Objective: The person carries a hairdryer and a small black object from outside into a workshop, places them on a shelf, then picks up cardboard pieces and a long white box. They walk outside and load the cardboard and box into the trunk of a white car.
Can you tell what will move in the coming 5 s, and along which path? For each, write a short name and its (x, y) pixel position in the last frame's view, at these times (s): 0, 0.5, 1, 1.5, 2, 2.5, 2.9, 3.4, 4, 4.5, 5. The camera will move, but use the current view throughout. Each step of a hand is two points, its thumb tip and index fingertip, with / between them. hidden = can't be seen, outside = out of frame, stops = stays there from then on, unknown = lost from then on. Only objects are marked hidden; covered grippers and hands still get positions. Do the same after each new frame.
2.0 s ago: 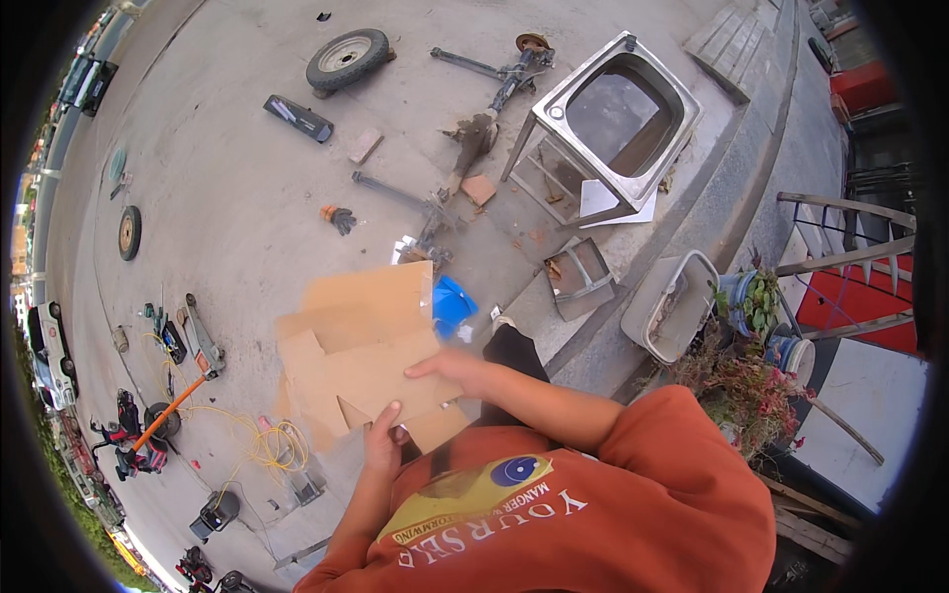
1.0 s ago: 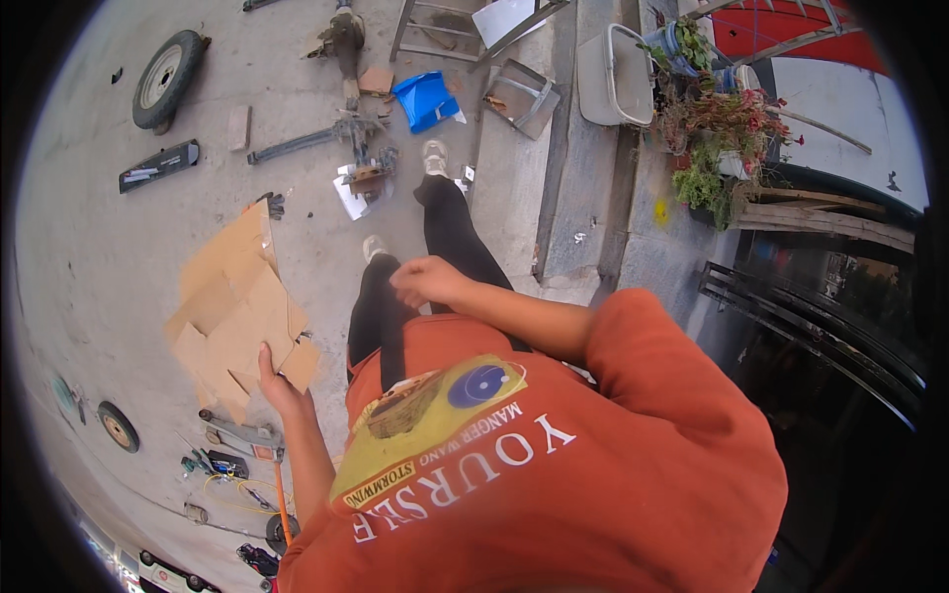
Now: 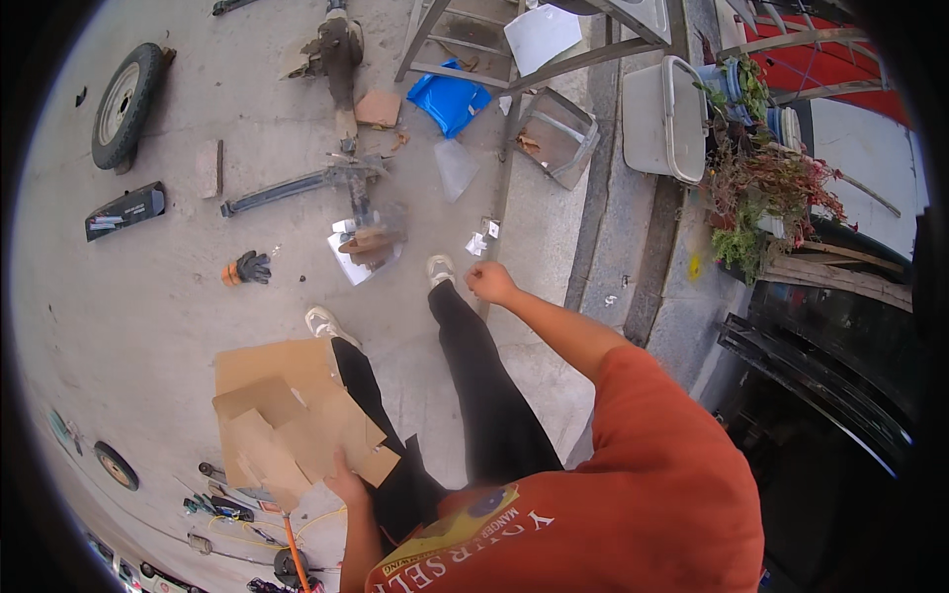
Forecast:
stack of flattened cardboard: (289, 415) (286, 395) (297, 383) (284, 398) (273, 436) (278, 445) (286, 438) (286, 446) (284, 449) (292, 436) (294, 441)
blue plastic mailer bag: (449, 98) (446, 98) (409, 135) (268, 147) stops
left hand: (337, 448)/(332, 446) (347, 436)/(353, 435) (347, 423)/(333, 425) (334, 431)/(323, 431) (325, 466)/(318, 471) (329, 478)/(323, 491) (334, 474)/(329, 481) (338, 478)/(335, 487) (341, 476)/(339, 486) (345, 471)/(343, 478) (349, 478)/(345, 486)
right hand: (468, 275)/(470, 279) (448, 135)/(463, 126) (368, 161)/(376, 119) (336, 284)/(331, 280) (343, 231)/(342, 223) (363, 226)/(361, 219) (362, 223)/(360, 220) (355, 230)/(355, 225) (337, 232)/(357, 227) (293, 196)/(316, 201) (381, 287)/(378, 277)

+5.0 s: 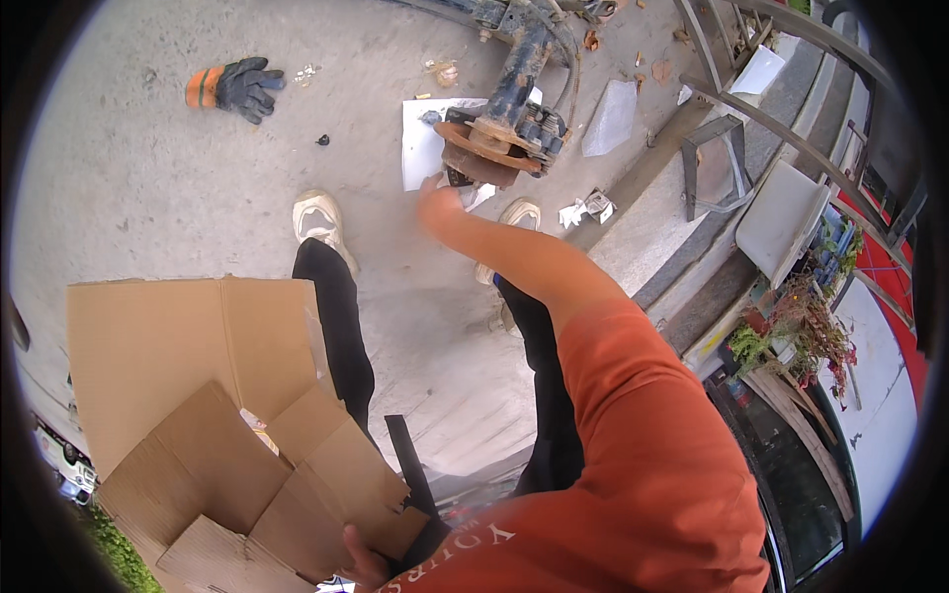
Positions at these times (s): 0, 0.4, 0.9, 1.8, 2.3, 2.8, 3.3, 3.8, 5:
stack of flattened cardboard: (240, 433) (229, 437) (237, 433) (268, 421) (283, 401) (305, 427) (336, 468) (660, 561) hidden
white paper scraps: (477, 193) (477, 193) (491, 188) (467, 288) (440, 398) (416, 501) outside outside hidden
left hand: (349, 526)/(322, 517) (336, 532)/(316, 521) (337, 528)/(319, 516) (357, 507)/(314, 494) (356, 478)/(334, 462) (330, 505)/(308, 467) (319, 557)/(282, 501) outside unknown
right hand: (435, 206)/(437, 190) (442, 203)/(445, 195) (454, 203)/(454, 200) (444, 217)/(442, 215) (428, 380)/(431, 373) (369, 457)/(364, 443) (395, 554)/(392, 535) outside outside

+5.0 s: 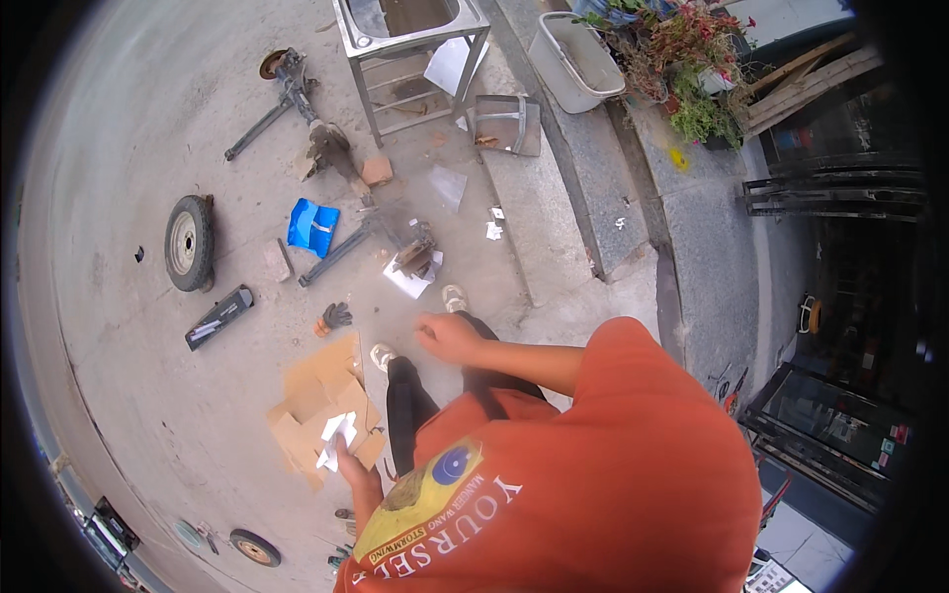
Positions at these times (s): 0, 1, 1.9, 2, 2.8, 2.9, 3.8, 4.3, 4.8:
stack of flattened cardboard: (320, 408) (250, 470) (248, 428) (252, 431) (280, 450) (279, 454) (231, 418) (199, 444) (168, 477)
white paper scraps: (337, 437) (264, 481) (260, 453) (265, 455) (291, 481) (289, 484) (237, 428) (203, 455) (181, 495)
long black box with white foam insert: (220, 317) (220, 317) (223, 317) (225, 318) (239, 324) (243, 323) (188, 363) (184, 439) (178, 483)
left hand: (336, 436)/(345, 424) (258, 480)/(266, 468) (260, 463)/(263, 460) (264, 467)/(267, 464) (291, 482)/(295, 479) (290, 483)/(294, 480) (233, 428)/(240, 427) (194, 446)/(197, 441) (171, 488)/(172, 479)
right hand: (421, 336)/(423, 331) (283, 357)/(289, 355) (246, 311)/(253, 297) (246, 310)/(254, 293) (250, 317)/(248, 293) (251, 313)/(248, 289) (194, 372)/(191, 371) (175, 439)/(175, 455) (155, 476)/(162, 498)

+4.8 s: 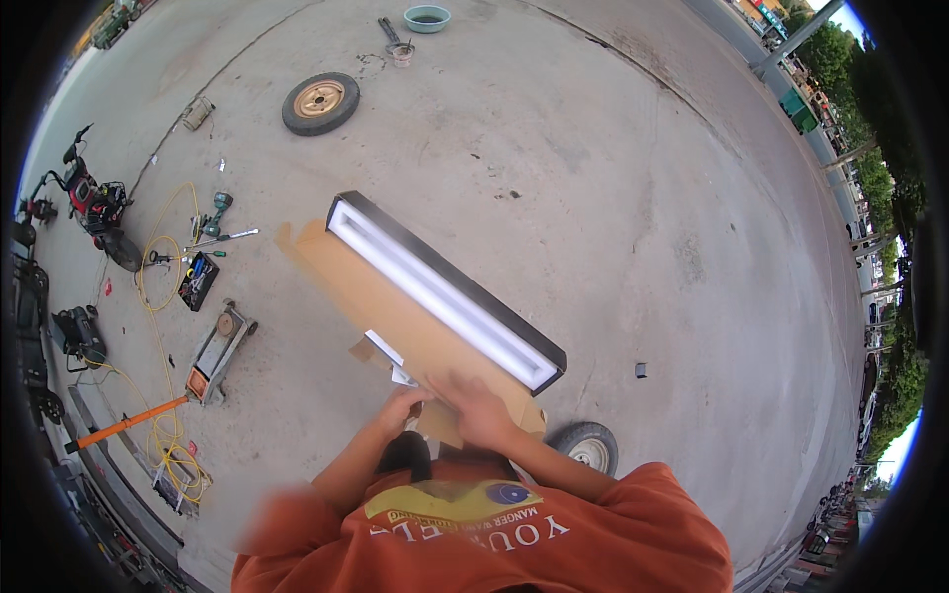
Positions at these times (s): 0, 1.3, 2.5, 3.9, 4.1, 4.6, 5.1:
stack of flattened cardboard: (440, 423) (278, 139) (209, 43) (170, 21) (169, 18) (166, 14) (167, 3)
white paper scraps: (402, 377) (245, 131) (190, 50) hidden hidden hidden (159, 8)
long black box with white foam insert: (430, 304) (243, 66) (192, 8) outside stops
left hand: (426, 392)/(435, 390) (266, 114)/(264, 119) (202, 36)/(201, 42) (165, 21)/(167, 23) (163, 20)/(166, 20) (161, 15)/(163, 16) (163, 4)/(166, 4)
right hand: (465, 412)/(432, 375) (314, 58)/(321, 52) outside (249, 2)/(250, 3) outside outside outside

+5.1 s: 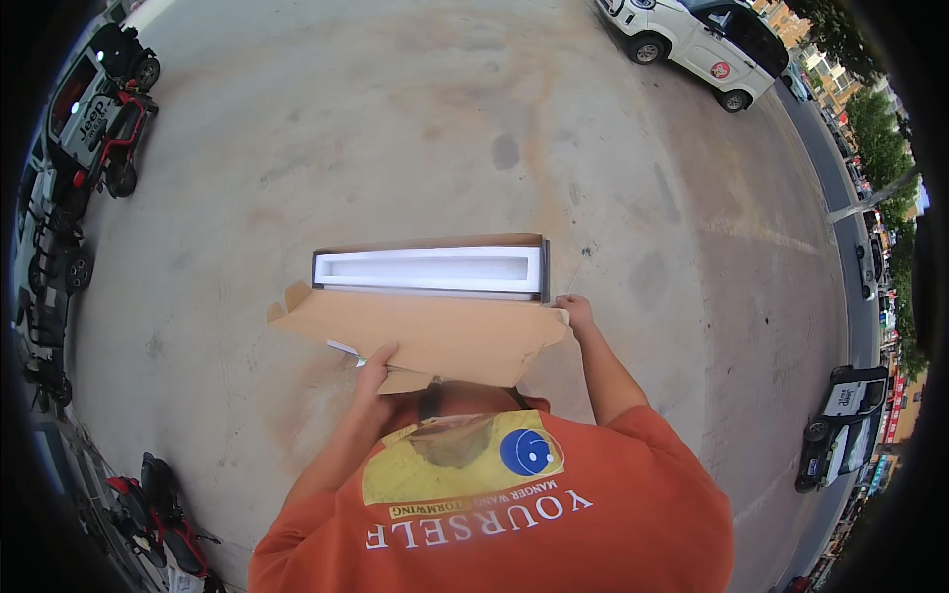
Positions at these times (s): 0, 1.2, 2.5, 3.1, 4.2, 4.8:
stack of flattened cardboard: (403, 382) (465, 13) outside outside outside outside
white paper scraps: (359, 362) (440, 1) hidden hidden outside hidden
long black box with white foam insert: (427, 299) outside outside outside outside outside
left hand: (392, 344)/(409, 342) outside/(455, 8) outside outside outside outside
right hand: (557, 299)/(555, 302) outside outside outside outside outside

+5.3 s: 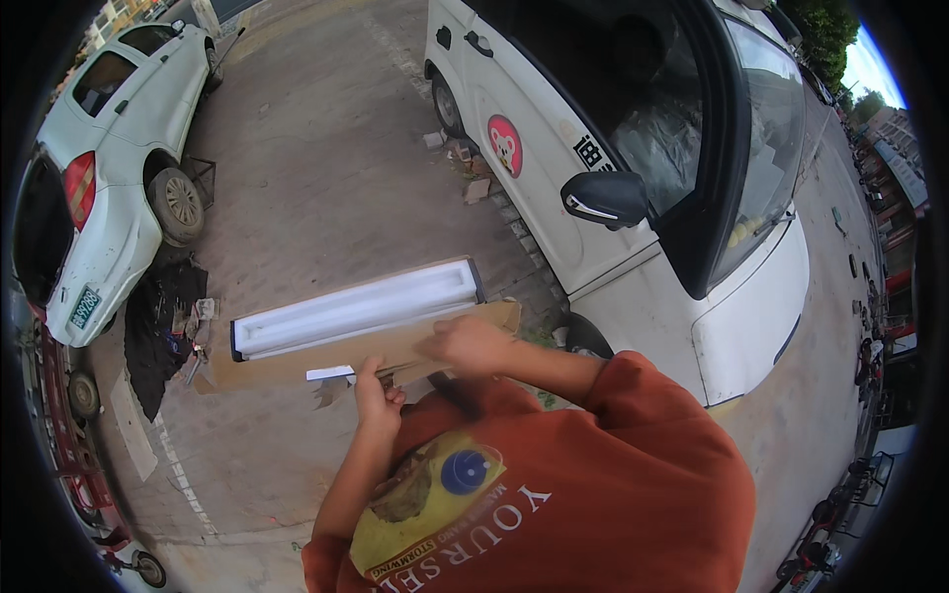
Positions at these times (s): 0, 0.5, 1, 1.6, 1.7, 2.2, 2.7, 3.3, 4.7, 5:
stack of flattened cardboard: (400, 371) (319, 204) (308, 115) (332, 62) (335, 56) (344, 44) (359, 40) (419, 30) outside outside
long black box with white foam insert: (360, 323) (312, 173) (314, 98) (339, 58) (341, 51) (359, 37) (393, 40) (486, 44) outside outside
white car door: (571, 148) (571, 148) (571, 148) (566, 127) (568, 127) (560, 163) (461, 275) (487, 464) stops
left hand: (378, 354)/(383, 360) (309, 200)/(315, 204) (298, 110)/(304, 117) (324, 65)/(327, 73) (328, 58)/(331, 65) (340, 40)/(342, 46) (372, 39)/(374, 44) (452, 35)/(458, 45) outside outside
right hand: (446, 357)/(427, 348) (346, 203)/(345, 198) (444, 43)/(459, 43) (474, 59)/(485, 69) (471, 60)/(482, 70) (419, 89)/(439, 93) (342, 128)/(358, 135) (393, 75)/(413, 87) outside outside

